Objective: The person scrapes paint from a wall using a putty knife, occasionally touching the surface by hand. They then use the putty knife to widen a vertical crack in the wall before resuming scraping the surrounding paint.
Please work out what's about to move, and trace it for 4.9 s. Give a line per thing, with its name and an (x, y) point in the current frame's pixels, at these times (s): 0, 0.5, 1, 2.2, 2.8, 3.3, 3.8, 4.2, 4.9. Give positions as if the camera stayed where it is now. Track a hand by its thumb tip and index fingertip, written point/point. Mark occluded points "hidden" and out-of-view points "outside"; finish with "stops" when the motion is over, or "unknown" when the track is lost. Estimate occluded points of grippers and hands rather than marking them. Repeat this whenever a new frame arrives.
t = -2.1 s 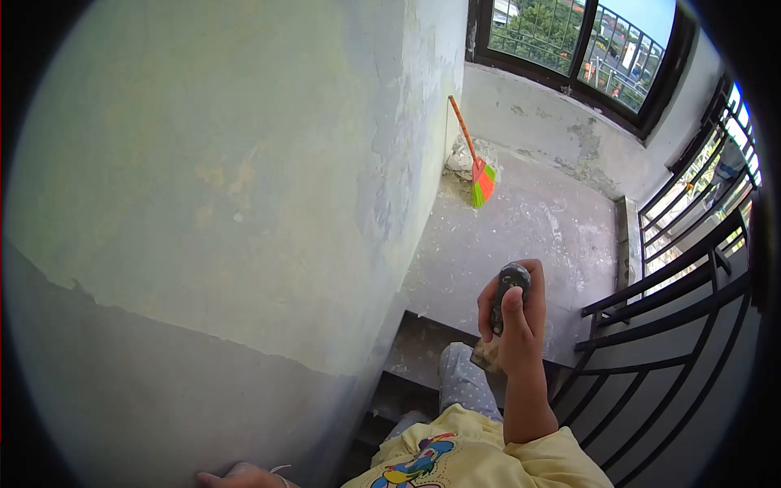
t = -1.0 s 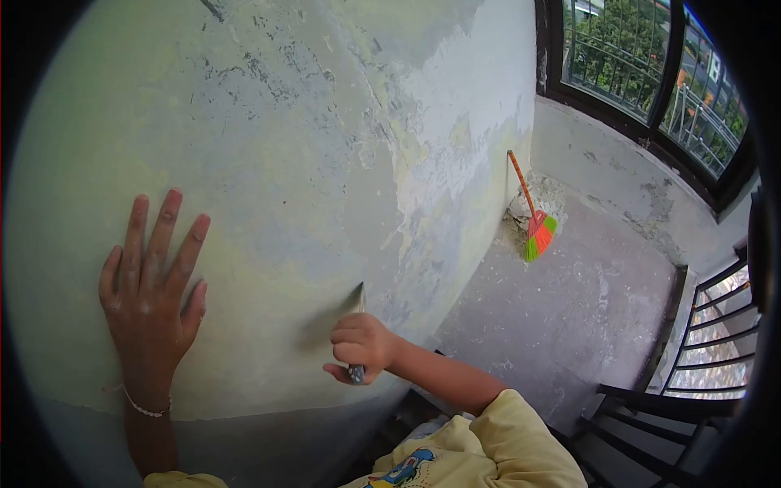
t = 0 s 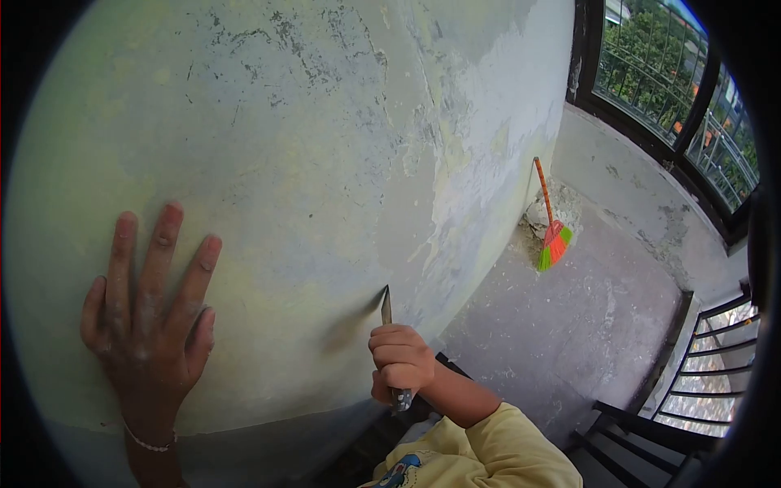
putty knife with black handle: (390, 342) (408, 348) (398, 317) (406, 333) (411, 340) (382, 330) (383, 332) (382, 333) (394, 354)
left hand: (186, 308)/(199, 242) (187, 311)/(206, 252) (198, 310)/(207, 265) (258, 344)/(286, 314) (260, 343)/(283, 313) (261, 345)/(283, 315) (262, 351)/(283, 322) stops
right hand: (382, 361)/(403, 369) (408, 366)/(430, 367) (406, 324)/(429, 319) (421, 350)/(446, 347) (425, 360)/(451, 356) (387, 337)/(409, 337) (380, 339)/(402, 342) (380, 342)/(401, 345) (398, 366)/(421, 364)

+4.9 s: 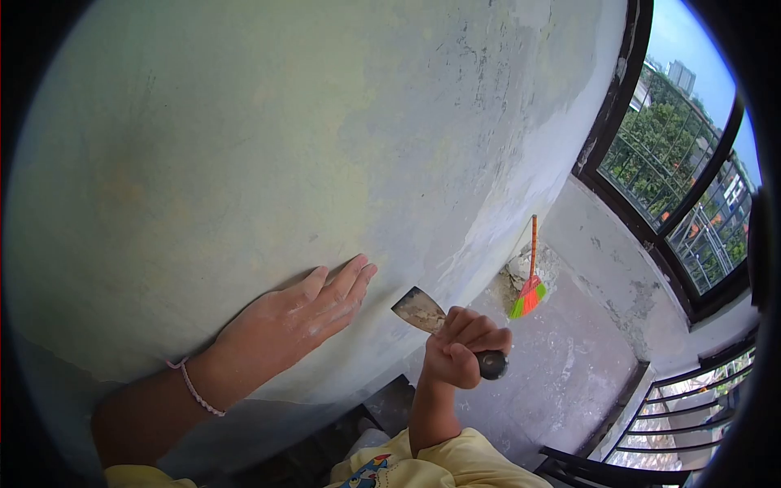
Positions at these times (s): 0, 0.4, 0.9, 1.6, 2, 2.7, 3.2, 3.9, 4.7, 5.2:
putty knife with black handle: (447, 329) (436, 334) (421, 316) (447, 317) (464, 329) (455, 303) (465, 305) (467, 312) (451, 303) (458, 320)
right hand: (451, 340)/(467, 341) (439, 345)/(457, 347) (412, 313)/(425, 319) (449, 333)/(466, 337) (467, 339)/(483, 339) (461, 308)/(474, 307) (481, 310)/(493, 306) (478, 323)/(492, 317) (458, 307)/(474, 304) (462, 330)/(478, 327)

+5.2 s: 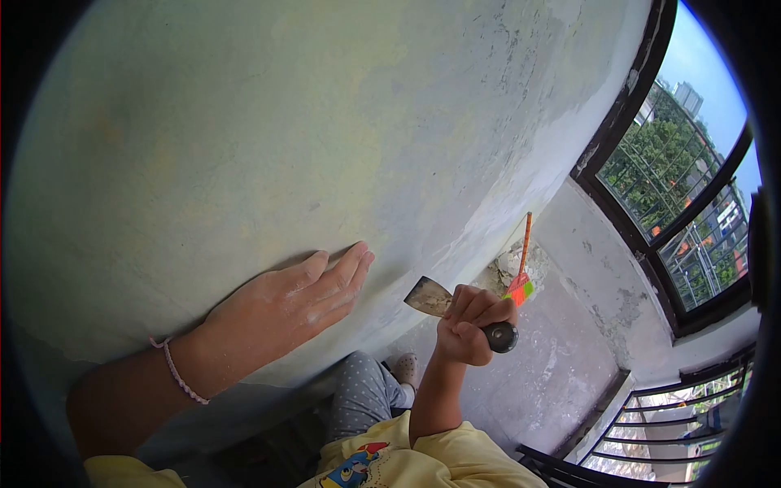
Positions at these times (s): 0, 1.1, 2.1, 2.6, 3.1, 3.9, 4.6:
putty knife with black handle: (458, 311) (445, 311) (441, 311) (452, 308) (402, 304) (436, 397) (528, 413)
left hand: (317, 298)/(340, 275) (321, 295)/(346, 273) (317, 295)/(344, 271) (319, 296)/(348, 273) (322, 298)/(346, 270) (341, 289)/(398, 252) (471, 196)/(520, 164)
right hand: (461, 322)/(478, 320) (457, 327)/(471, 326) (452, 327)/(469, 325) (461, 313)/(475, 314) (372, 327)/(388, 322) (427, 401)/(440, 400) (537, 383)/(537, 398)

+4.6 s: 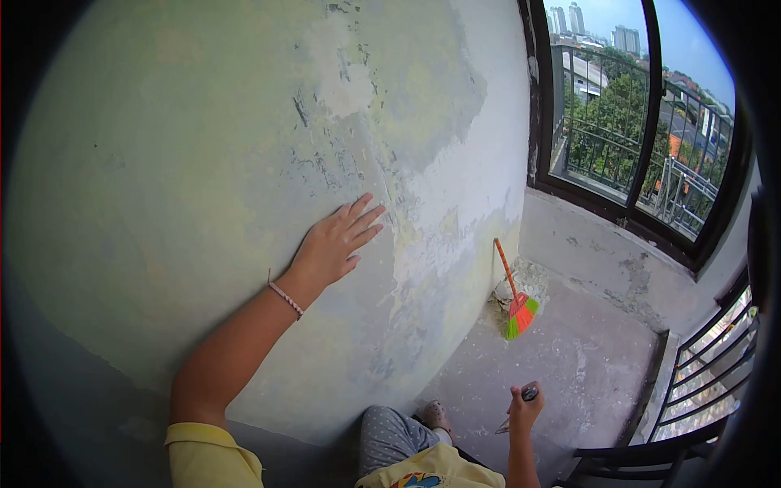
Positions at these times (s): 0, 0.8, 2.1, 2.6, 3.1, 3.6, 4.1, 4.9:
putty knife with black handle: (515, 412) hidden hidden (520, 408) (534, 415) (541, 428) (521, 398) (368, 345)
left hand: (359, 257)/(382, 222) (386, 234)/(405, 199) (333, 132)/(340, 94) (322, 122)/(332, 91) (340, 130)/(344, 98) (311, 121)/(317, 78) (277, 229)/(294, 179) (249, 290)/(255, 256)
right hand: (512, 383)/(522, 397) (580, 416)/(575, 431) (492, 387)/(508, 394) (506, 389)/(519, 398) (540, 382)/(542, 400) (561, 384)/(554, 404) (530, 374)/(539, 374) (383, 375)/(423, 362)

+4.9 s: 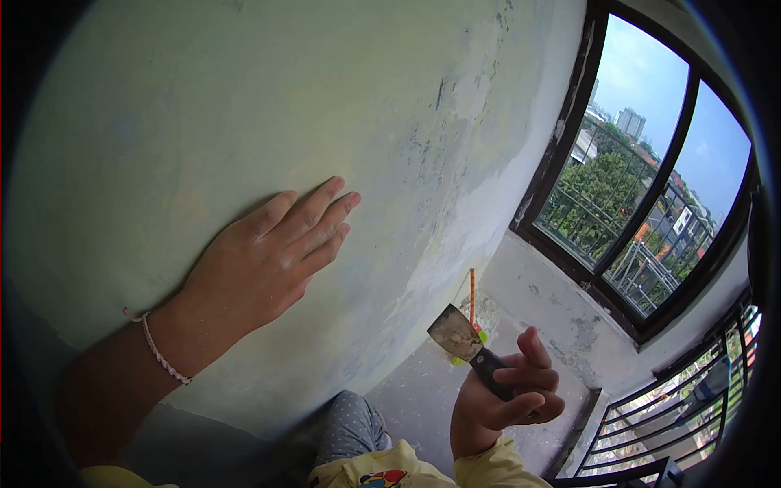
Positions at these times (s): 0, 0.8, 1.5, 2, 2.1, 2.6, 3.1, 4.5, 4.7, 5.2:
putty knife with black handle: (483, 361) (411, 279) (420, 291) (417, 293) (431, 315) (422, 310) (421, 308) (408, 304) (431, 338) (419, 331)
left hand: (305, 270)/(334, 230) (307, 252)/(321, 226) (302, 259)/(323, 224) (296, 262)/(326, 226) (296, 262)/(326, 226) (298, 260)/(323, 224) (293, 259)/(319, 227) (298, 270)/(319, 229) (299, 260)/(321, 224) (295, 258)/(317, 223)
right hand: (524, 389)/(533, 377) (442, 263)/(443, 293) (467, 285)/(469, 312) (461, 283)/(464, 310) (492, 319)/(483, 344) (473, 307)/(469, 338) (477, 297)/(477, 326) (468, 339)/(448, 330) (491, 402)/(467, 383) (466, 399)/(448, 377)

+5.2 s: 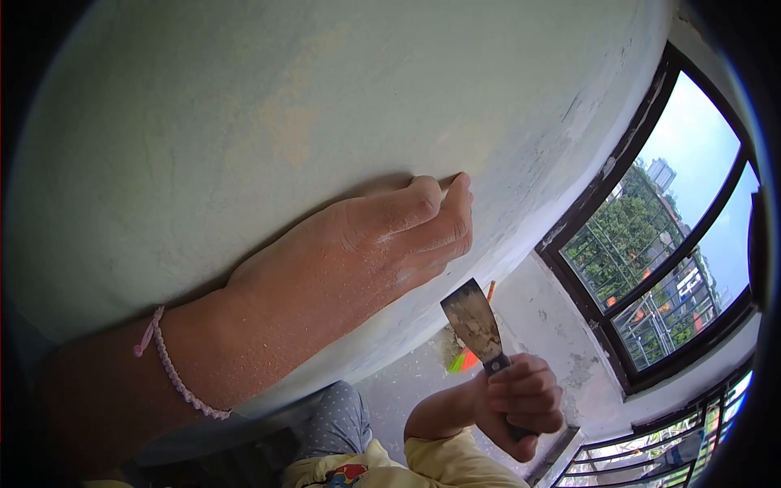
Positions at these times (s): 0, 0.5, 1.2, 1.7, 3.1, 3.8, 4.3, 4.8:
putty knife with black handle: (495, 361) (473, 329) (495, 327) (501, 336) (597, 462) outside (601, 479) (633, 403)
left hand: (378, 249)/(421, 212) (379, 248)/(426, 213) (382, 250)/(424, 217) (375, 253)/(420, 219) (508, 220)/(554, 172) (533, 224)/(561, 193) (536, 226)/(558, 202) (548, 226)/(566, 206)
right hand: (536, 442)/(514, 415) (517, 398)/(499, 375) (545, 367)/(519, 351) (545, 380)/(523, 363) (619, 485)/(602, 479) outside (626, 484)/(610, 487) (655, 400)/(642, 409)

